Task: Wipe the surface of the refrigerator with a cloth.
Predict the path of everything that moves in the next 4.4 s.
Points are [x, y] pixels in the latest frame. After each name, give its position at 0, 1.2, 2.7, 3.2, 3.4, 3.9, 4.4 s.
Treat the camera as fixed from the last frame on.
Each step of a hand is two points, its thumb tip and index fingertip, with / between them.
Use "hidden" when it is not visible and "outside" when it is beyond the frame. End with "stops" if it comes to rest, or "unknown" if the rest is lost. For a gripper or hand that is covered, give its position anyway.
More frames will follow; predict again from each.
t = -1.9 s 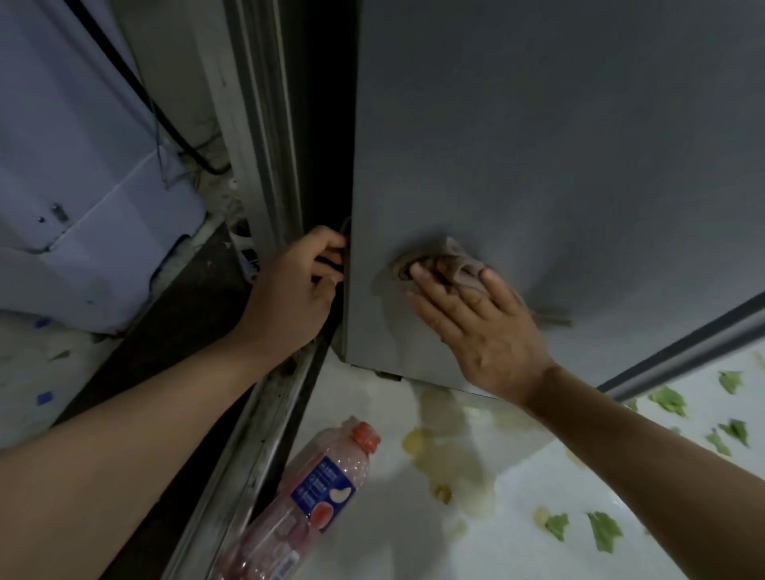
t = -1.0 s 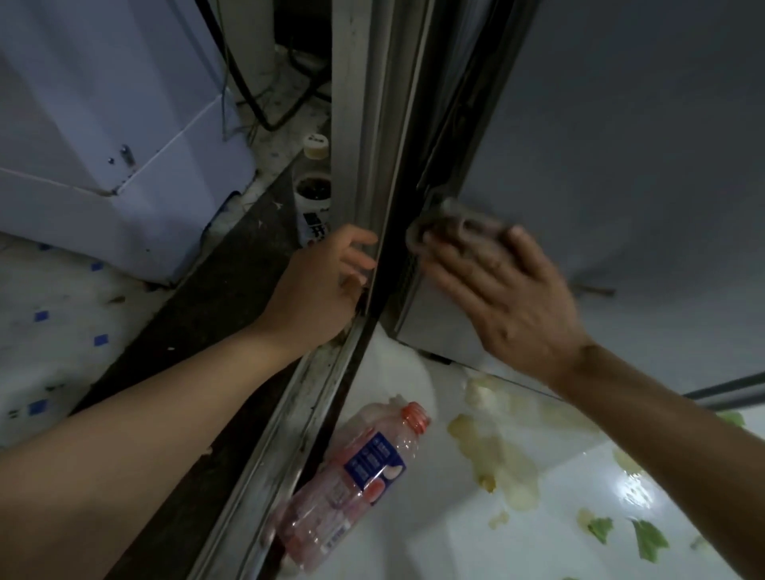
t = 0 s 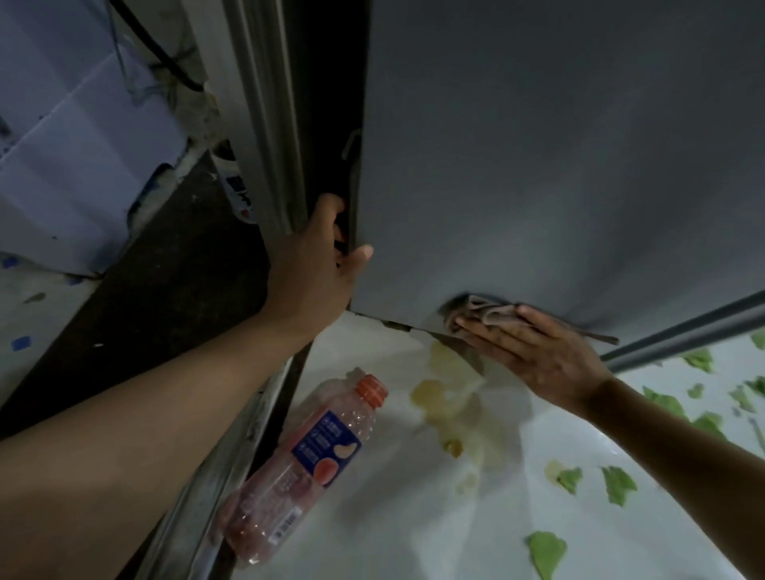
brown cloth: [480, 313] [578, 325] [439, 321] [402, 309] [446, 320] [582, 355] [674, 326]
left hand: [371, 242]/[352, 203] [369, 246]/[348, 236] [370, 243]/[349, 238] [356, 236]/[354, 237] [358, 237]/[356, 238] [365, 241]/[351, 239] [387, 250]/[352, 225]
right hand: [516, 338]/[472, 323] [617, 363]/[556, 345] [442, 345]/[419, 334] [431, 342]/[407, 345] [475, 359]/[443, 358] [623, 409]/[589, 380] [693, 370]/[657, 342]

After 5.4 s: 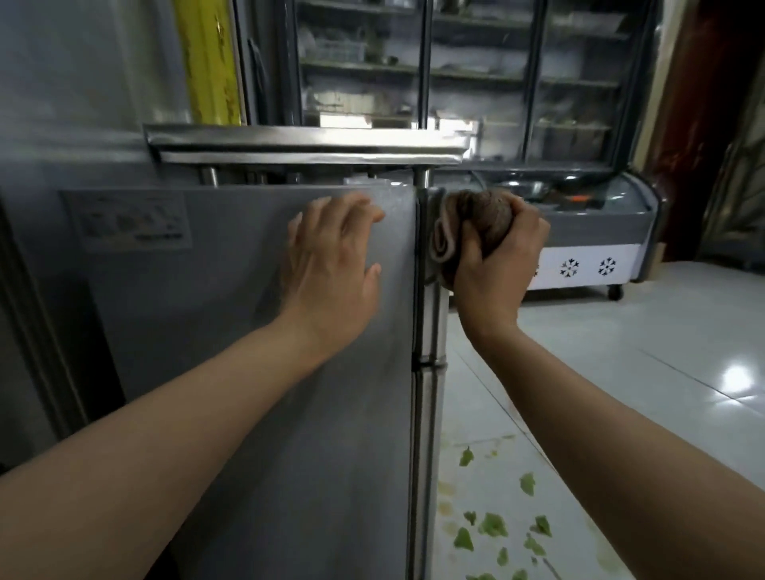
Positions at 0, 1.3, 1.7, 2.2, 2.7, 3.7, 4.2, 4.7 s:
brown cloth: [469, 227] [443, 227] [504, 227] [468, 194] [448, 231] [440, 347] [438, 450] [437, 461]
left hand: [372, 267]/[374, 215] [369, 279]/[380, 217] [364, 287]/[377, 219] [361, 287]/[375, 220] [362, 284]/[378, 221] [370, 367]/[391, 322] [363, 421]/[387, 387] [371, 456]/[393, 427]
right hand: [469, 226]/[496, 195] [444, 227]/[456, 235] [491, 236]/[525, 209] [449, 210]/[481, 184] [432, 243]/[458, 229] [429, 355]/[448, 355] [425, 457]/[436, 459] [427, 469]/[437, 469]

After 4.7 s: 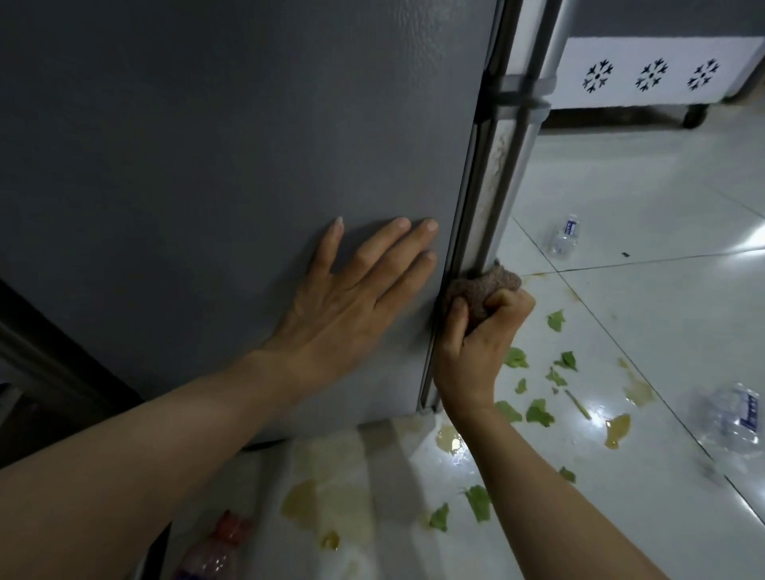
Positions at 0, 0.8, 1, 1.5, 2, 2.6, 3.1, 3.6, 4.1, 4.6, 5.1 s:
brown cloth: [480, 292] [443, 398] [440, 404] [459, 410] [579, 394] hidden hidden hidden outside outside outside
left hand: [384, 281]/[422, 238] [369, 359]/[398, 342] [362, 380]/[391, 360] [349, 405]/[377, 375] [276, 436]/[357, 345] unknown
right hand: [466, 301]/[478, 302] [437, 407]/[445, 402] [439, 415]/[447, 405] [464, 420]/[468, 401] [596, 411]/[607, 367] unknown

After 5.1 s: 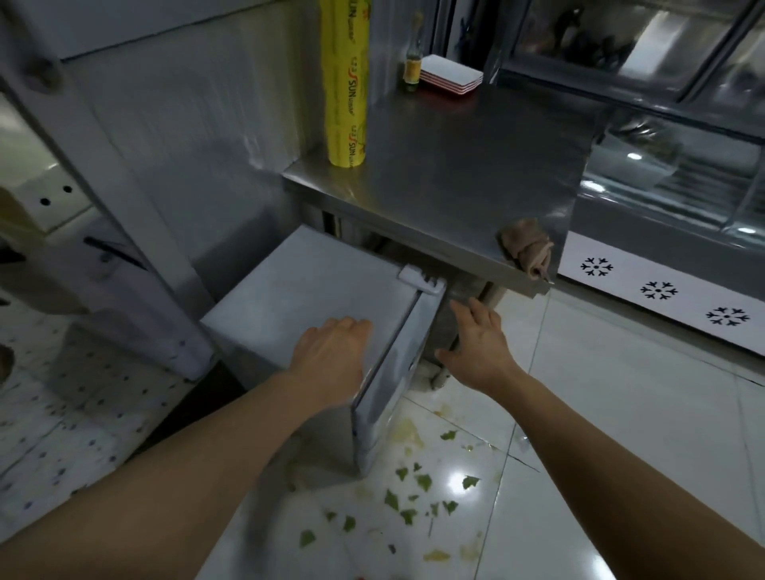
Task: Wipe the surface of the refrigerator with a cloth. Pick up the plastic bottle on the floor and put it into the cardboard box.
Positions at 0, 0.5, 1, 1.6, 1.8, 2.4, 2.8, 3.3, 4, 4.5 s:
pink peach drink bottle: [240, 473] [240, 473] [240, 473] [240, 473] [240, 473] [271, 506] [303, 537] [354, 568] [512, 528] [519, 459]
red-capped water bottle with green and red label: outside outside outside outside outside outside outside outside outside [592, 508]
left hand: [357, 359]/[367, 323] [200, 510]/[217, 470] [190, 564]/[202, 512] [217, 502]/[223, 481] [226, 495]/[231, 473] [254, 534]/[258, 503] [286, 563]/[292, 526] outside/[344, 552] [500, 563]/[493, 516] [520, 485]/[504, 453]
right hand: [436, 347]/[455, 296] [288, 524]/[330, 461] outside/[298, 557] [257, 566]/[287, 546] [263, 566]/[289, 546] outside outside outside outside [581, 514]/[609, 513]

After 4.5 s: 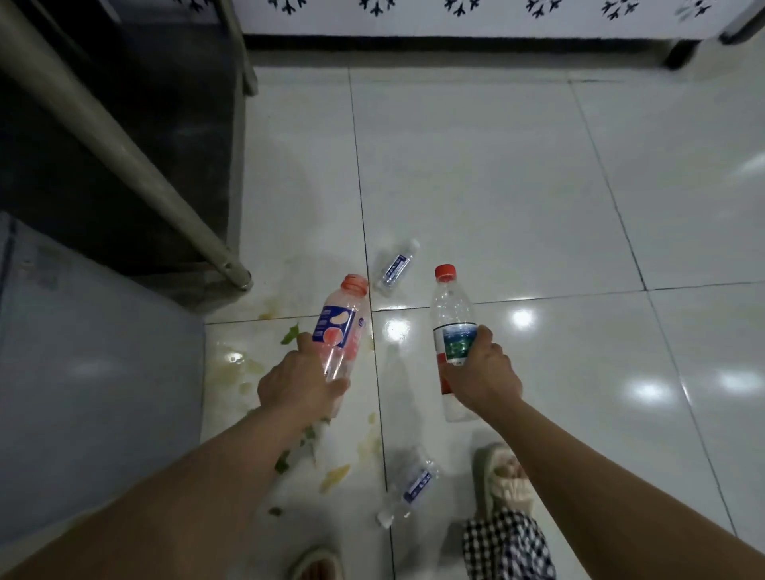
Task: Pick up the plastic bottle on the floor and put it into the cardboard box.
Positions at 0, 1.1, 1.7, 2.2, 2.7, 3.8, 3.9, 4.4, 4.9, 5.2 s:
pink peach drink bottle: [337, 335] [359, 265] stops
red-capped water bottle with green and red label: [455, 340] [426, 272] stops
small clear bottle with blue label: [410, 488] [410, 488] [410, 488] [410, 488] [410, 488] [409, 449] [405, 429] [411, 307] [387, 267] [377, 269]
left hand: [347, 376]/[311, 342] [379, 282]/[353, 271] [390, 299]/[368, 277] [438, 433]/[402, 410] [442, 520]/[409, 505] [416, 468]/[383, 458] [415, 452]/[380, 444] [420, 322]/[384, 313] [397, 280]/[368, 275] [388, 281]/[360, 277]
right hand: [443, 358]/[478, 331] [419, 279]/[436, 271] [450, 310]/[447, 280] [488, 393]/[470, 355] [494, 465]/[462, 438] [479, 421]/[457, 393] [480, 405]/[460, 373] [471, 292]/[456, 263] [444, 278]/[445, 255] [421, 282]/[438, 256]

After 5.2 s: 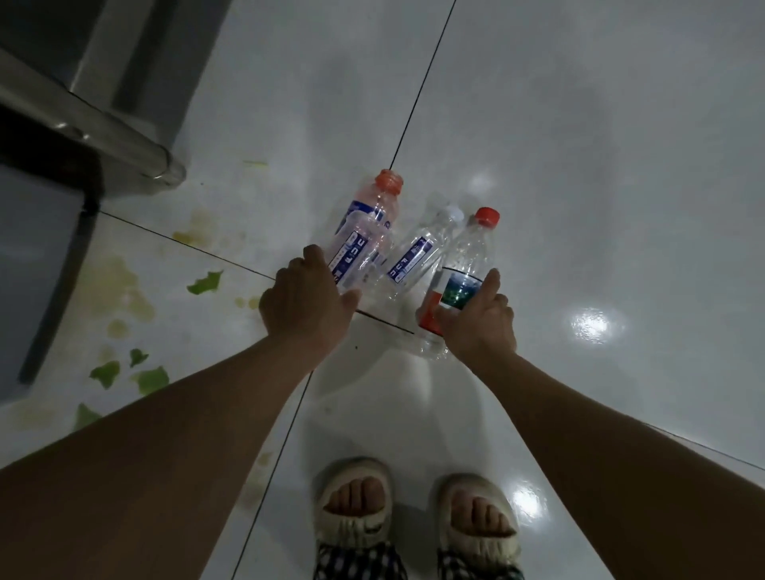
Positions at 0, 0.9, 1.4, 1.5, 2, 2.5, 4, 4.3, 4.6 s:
red-capped water bottle with green and red label: [458, 282] [617, 260] hidden hidden hidden hidden hidden hidden hidden
small clear bottle with blue label: [353, 254] [443, 135] hidden hidden hidden hidden hidden hidden hidden
left hand: [361, 285]/[315, 254] [457, 195]/[372, 135] unknown
right hand: [431, 307]/[490, 271] [624, 285]/[699, 254] unknown

